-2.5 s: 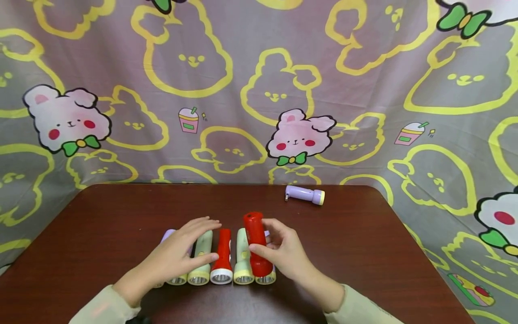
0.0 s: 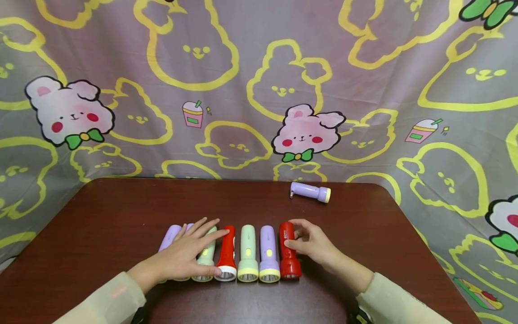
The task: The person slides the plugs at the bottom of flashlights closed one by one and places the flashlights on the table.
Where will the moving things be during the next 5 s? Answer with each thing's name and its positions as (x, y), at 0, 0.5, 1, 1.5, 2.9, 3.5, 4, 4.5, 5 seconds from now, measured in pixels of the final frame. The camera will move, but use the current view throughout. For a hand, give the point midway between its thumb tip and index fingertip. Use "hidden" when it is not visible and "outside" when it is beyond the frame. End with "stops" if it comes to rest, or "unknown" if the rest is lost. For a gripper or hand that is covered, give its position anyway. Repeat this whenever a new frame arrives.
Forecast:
right hand: (286, 234) (286, 237) (286, 239) (288, 238) (312, 191) (311, 184) (309, 187) (306, 193) (305, 194)

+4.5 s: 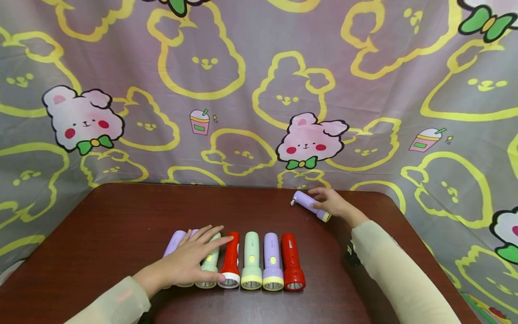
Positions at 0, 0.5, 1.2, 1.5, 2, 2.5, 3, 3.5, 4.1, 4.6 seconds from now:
purple flashlight with yellow rim: (312, 205) (312, 208) (317, 208) (319, 208) (320, 209) (322, 213) (315, 222) (305, 233) (290, 238) (280, 237)
right hand: (310, 200) (308, 201) (315, 201) (317, 201) (319, 201) (320, 205) (313, 213) (303, 223) (288, 228) (277, 226)

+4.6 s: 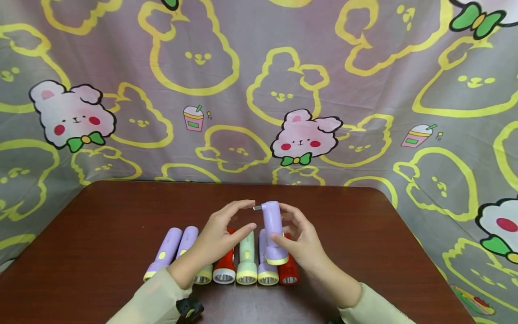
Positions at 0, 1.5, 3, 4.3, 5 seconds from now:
purple flashlight with yellow rim: (274, 233) (269, 244) (275, 243) (305, 239) (309, 250)
left hand: (255, 215) (261, 224) (269, 221) (299, 219) (302, 232)
right hand: (272, 222) (266, 232) (271, 230) (301, 230) (304, 240)

